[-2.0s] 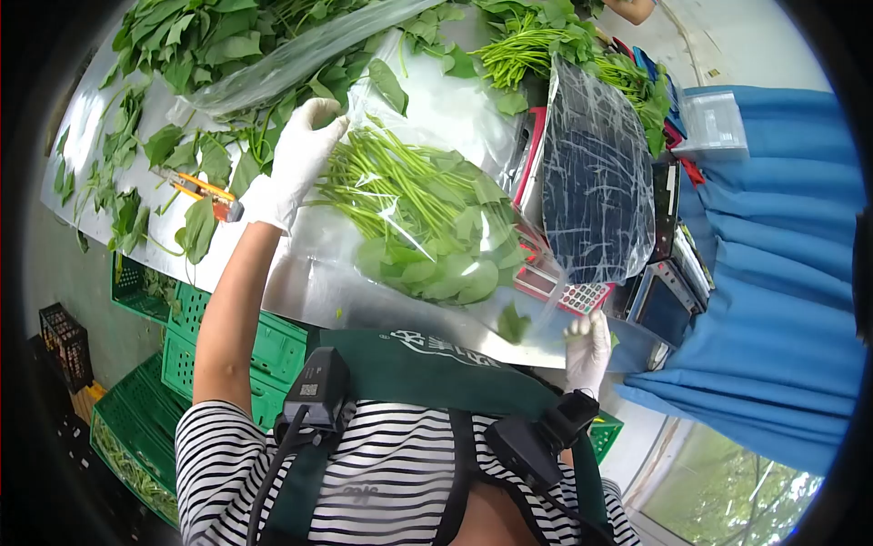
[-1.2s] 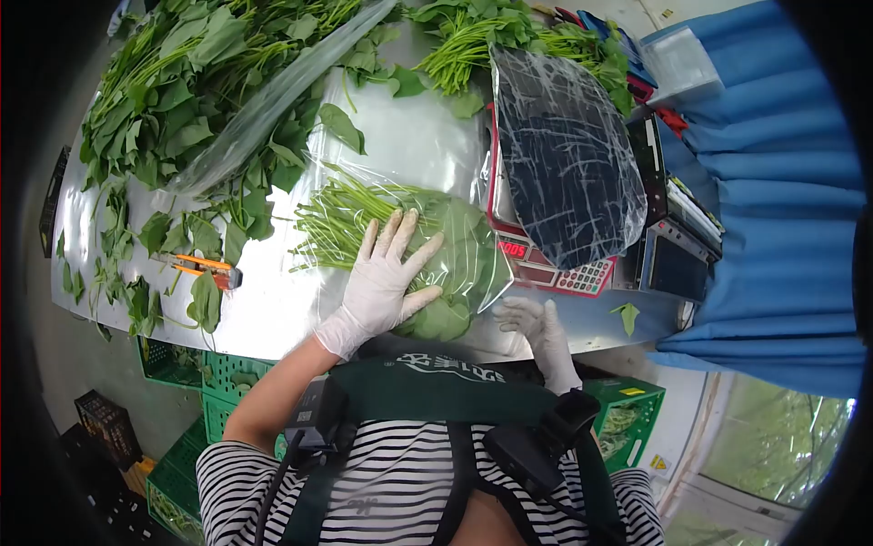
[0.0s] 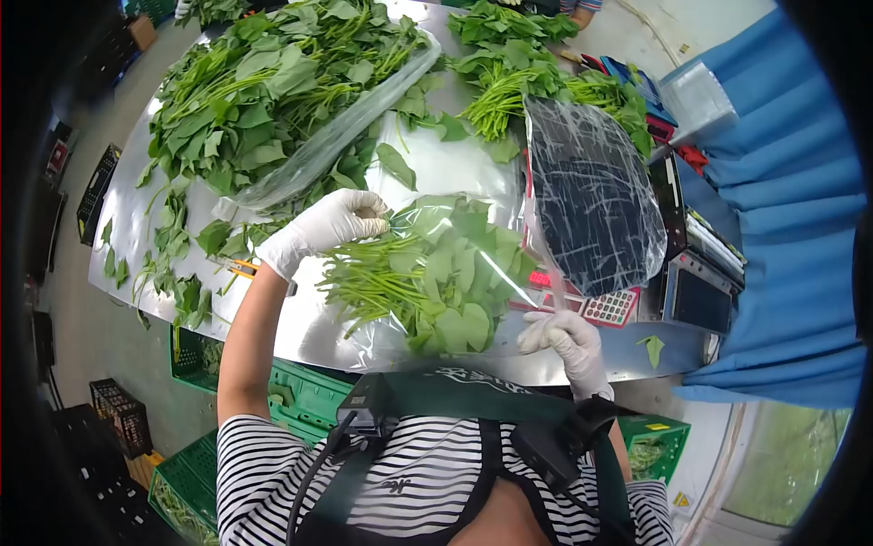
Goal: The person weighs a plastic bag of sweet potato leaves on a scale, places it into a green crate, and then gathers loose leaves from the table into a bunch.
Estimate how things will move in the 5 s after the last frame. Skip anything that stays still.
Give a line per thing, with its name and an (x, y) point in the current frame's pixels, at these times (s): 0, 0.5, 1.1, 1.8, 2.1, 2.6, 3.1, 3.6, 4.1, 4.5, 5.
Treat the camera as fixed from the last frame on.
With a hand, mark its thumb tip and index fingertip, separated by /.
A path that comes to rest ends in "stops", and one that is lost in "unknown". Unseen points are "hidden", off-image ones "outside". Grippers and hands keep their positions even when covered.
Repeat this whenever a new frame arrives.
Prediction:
clear plastic bag of sweet potato leaves: (426, 277) (538, 183) (597, 224) (578, 232) (589, 248) (597, 247) (599, 250) (593, 252) (601, 245) (620, 224) (606, 234)
left hand: (390, 230)/(380, 225) (461, 119)/(458, 119) (560, 184)/(569, 180) (543, 179)/(530, 190) (550, 230)/(535, 246) (532, 231)/(506, 245) (560, 251)/(535, 274) (588, 275)/(555, 301) (589, 280)/(583, 279) (618, 247)/(615, 244) (563, 244)/(544, 288)
right hand: (554, 332)/(543, 337) (736, 210)/(718, 218) (629, 325)/(637, 324) (633, 288)/(638, 273) (654, 295)/(648, 284) (695, 305)/(670, 294) (695, 275)/(667, 270) (669, 250)/(646, 251) (657, 256)/(649, 243) (675, 253)/(674, 236) (694, 258)/(692, 244)

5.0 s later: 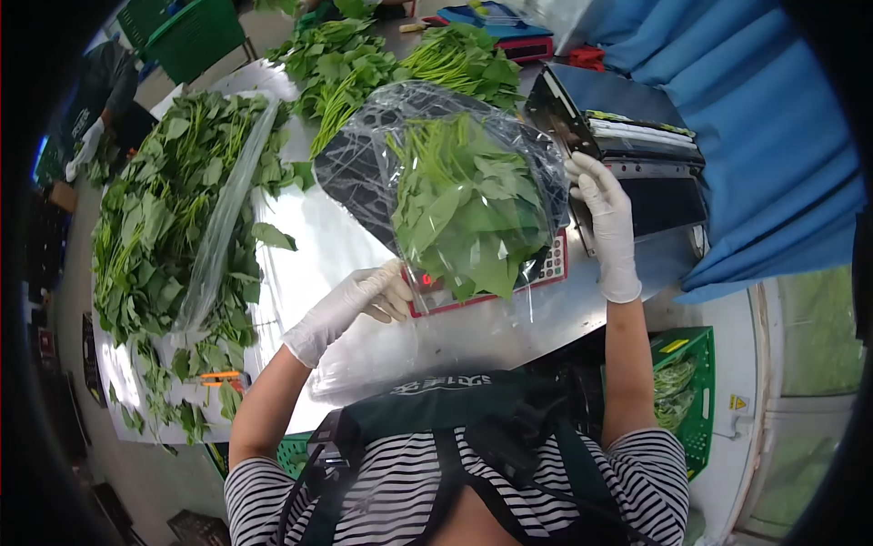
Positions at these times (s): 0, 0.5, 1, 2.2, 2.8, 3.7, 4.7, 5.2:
clear plastic bag of sweet potato leaves: (464, 205) (449, 211) (448, 210) (451, 217) (451, 216) (466, 223) (482, 201) (471, 129)
left hand: (391, 255)/(406, 301) (409, 297)/(408, 317) (406, 296)/(403, 321) (409, 315)/(409, 324) (408, 315)/(411, 327) (372, 306)/(368, 243) (397, 252)/(413, 212) (318, 77)/(358, 74)
right hand: (581, 177)/(576, 159) (471, 227)/(459, 167) (469, 250)/(459, 179) (460, 331)/(461, 319) (414, 341)/(418, 334) (589, 418)/(591, 410) (596, 232)/(603, 232) (624, 109)/(617, 115)

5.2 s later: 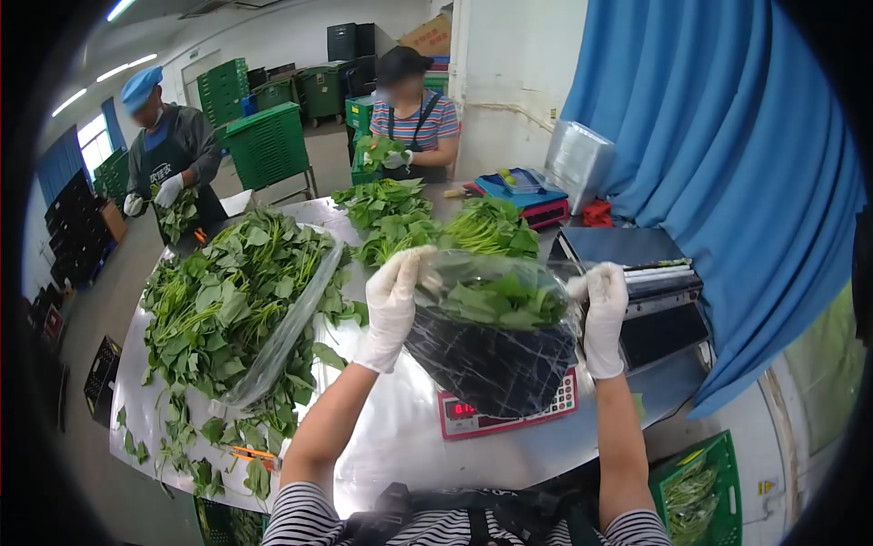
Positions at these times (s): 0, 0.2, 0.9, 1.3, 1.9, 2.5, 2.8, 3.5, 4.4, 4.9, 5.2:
clear plastic bag of sweet potato leaves: (498, 293) (487, 311) (479, 356) (478, 362) (473, 361) (481, 357) (484, 354) (450, 342) (607, 424) (707, 465) (716, 519)
left hand: (413, 256)/(432, 255) (402, 281)/(420, 283) (402, 354)/(412, 365) (412, 368)/(415, 376) (399, 369)/(394, 354) (477, 390)/(478, 350) (469, 383)/(467, 346) (414, 377)/(416, 347) (610, 408)/(604, 391) (734, 450)/(729, 445) (714, 480)/(713, 474)
right hand: (594, 270)/(591, 275) (586, 297)/(587, 300) (558, 363)/(559, 366) (546, 371)/(549, 377) (537, 375)/(538, 381) (530, 383)/(536, 394) (530, 373)/(527, 389) (492, 297)/(499, 315) (688, 457)/(678, 438) (735, 493)/(730, 481) (733, 537)/(728, 529)

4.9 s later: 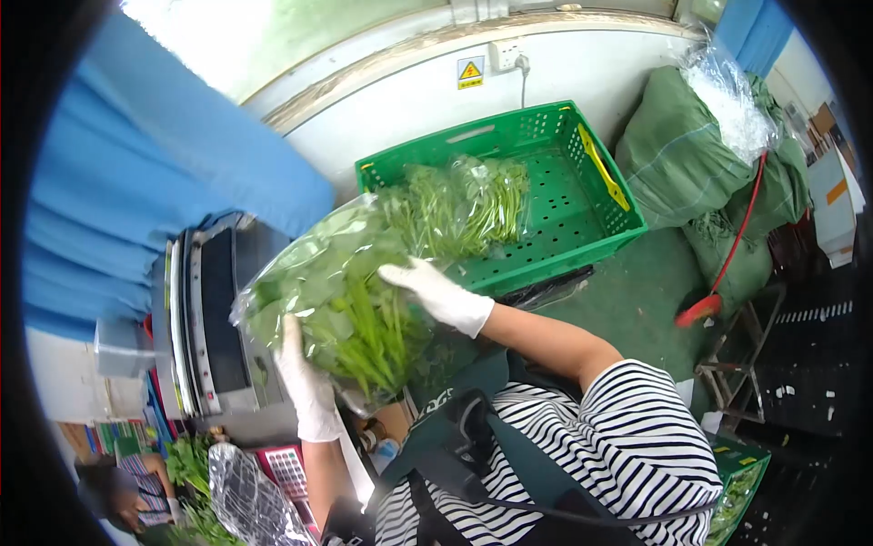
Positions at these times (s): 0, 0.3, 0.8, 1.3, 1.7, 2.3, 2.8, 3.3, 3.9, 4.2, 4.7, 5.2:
clear plastic bag of sweet potato leaves: (341, 303) (482, 189) (512, 186) (492, 188) (492, 188) hidden hidden hidden hidden hidden hidden hidden
dark plastic-wrapped tray: (254, 498) (254, 498) (254, 498) (254, 498) (262, 504) (275, 497) (266, 498) (273, 501) stops
left hand: (290, 318)/(294, 302) (372, 278)/(369, 266) (368, 327)/(364, 321) (310, 413)/(297, 406) outside (313, 532)/(295, 531) (289, 526)/(280, 523) outside outside outside (254, 545)/outside (256, 536)/(258, 545)
right hand: (383, 271)/(370, 262) (526, 157)/(509, 161) (530, 166)/(543, 171) (501, 170)/(533, 159) (394, 181)/(400, 153) (254, 442)/(237, 443) (269, 504)/(253, 501) (256, 528)/(239, 528) (274, 525)/(253, 526) stops

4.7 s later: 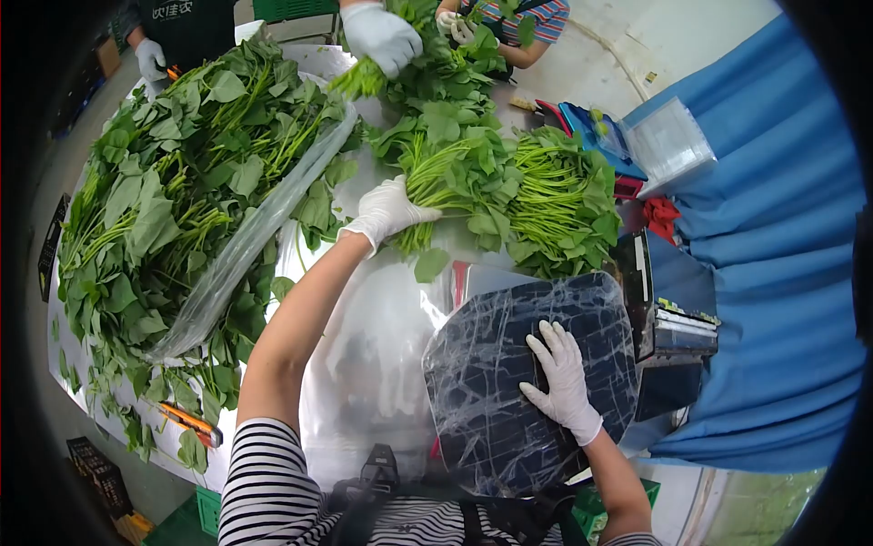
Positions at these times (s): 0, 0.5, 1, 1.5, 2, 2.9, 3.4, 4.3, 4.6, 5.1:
bunch of sweet potato leaves: hidden hidden hidden (398, 144) (407, 141) (296, 187) (334, 398) (334, 494) stops
left hand: (438, 218)/(403, 180) (440, 218)/(415, 197) (444, 225)/(413, 181) (391, 187)/(346, 155) (367, 187)/(359, 145) (310, 304)/(338, 248) (373, 477)/(336, 437) outside/(367, 498) (362, 540)/(377, 505) outside/(380, 518)

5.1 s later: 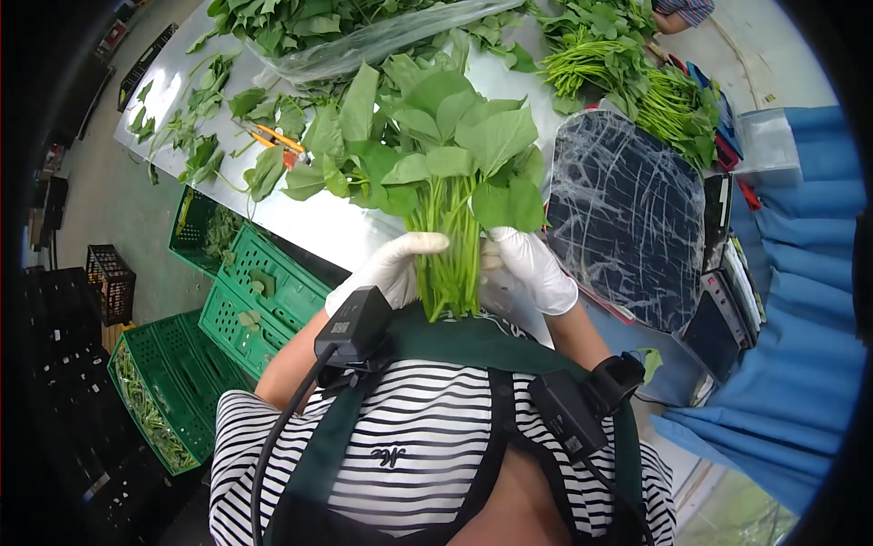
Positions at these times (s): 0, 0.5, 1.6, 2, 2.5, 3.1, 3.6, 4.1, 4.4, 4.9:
bunch of sweet potato leaves: (439, 177) (421, 156) (376, 177) (386, 171) (371, 167) (378, 174) (376, 173) (384, 186) (391, 190) (391, 190)
small sprig of sweet potato leaves: hidden hidden (455, 146) (469, 124) (428, 148) (427, 122) (438, 120) (437, 124) (436, 144) (411, 142)
left hand: (443, 241)/(476, 227) (428, 203)/(460, 217) (404, 200)/(438, 200) (407, 202)/(440, 201) (404, 205)/(432, 203) (396, 198)/(441, 197) (405, 203)/(434, 197) (434, 241)/(438, 232) (384, 290)/(382, 275) (413, 168)/(432, 168)
right hand: (485, 217)/(467, 213) (489, 227)/(503, 216) (513, 170)/(491, 171) (527, 166)/(505, 169) (431, 227)/(418, 189) (498, 169)/(470, 174) (506, 166)/(477, 173) (478, 194)/(465, 193) (457, 220)/(467, 199) (463, 221)/(464, 179)

